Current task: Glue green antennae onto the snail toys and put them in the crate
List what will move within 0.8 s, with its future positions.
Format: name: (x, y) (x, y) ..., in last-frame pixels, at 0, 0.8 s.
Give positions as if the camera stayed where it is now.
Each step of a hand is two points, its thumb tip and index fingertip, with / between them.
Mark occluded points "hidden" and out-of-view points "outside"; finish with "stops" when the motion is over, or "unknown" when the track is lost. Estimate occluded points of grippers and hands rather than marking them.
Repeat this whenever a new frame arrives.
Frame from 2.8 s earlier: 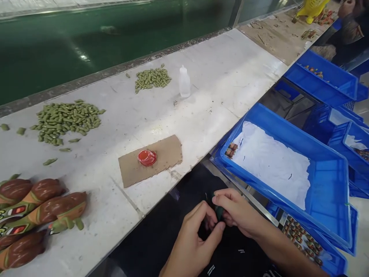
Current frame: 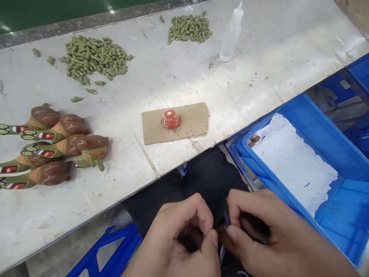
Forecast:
dark green snack packet: (220, 221) (217, 196)
right hand: (231, 229)/(245, 239) (221, 202)/(228, 219)

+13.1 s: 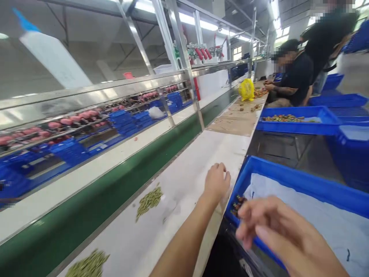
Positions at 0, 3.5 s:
left hand: (229, 173)/(228, 172) (216, 141)/(214, 146)
right hand: (259, 226)/(254, 227) (230, 134)/(230, 140)

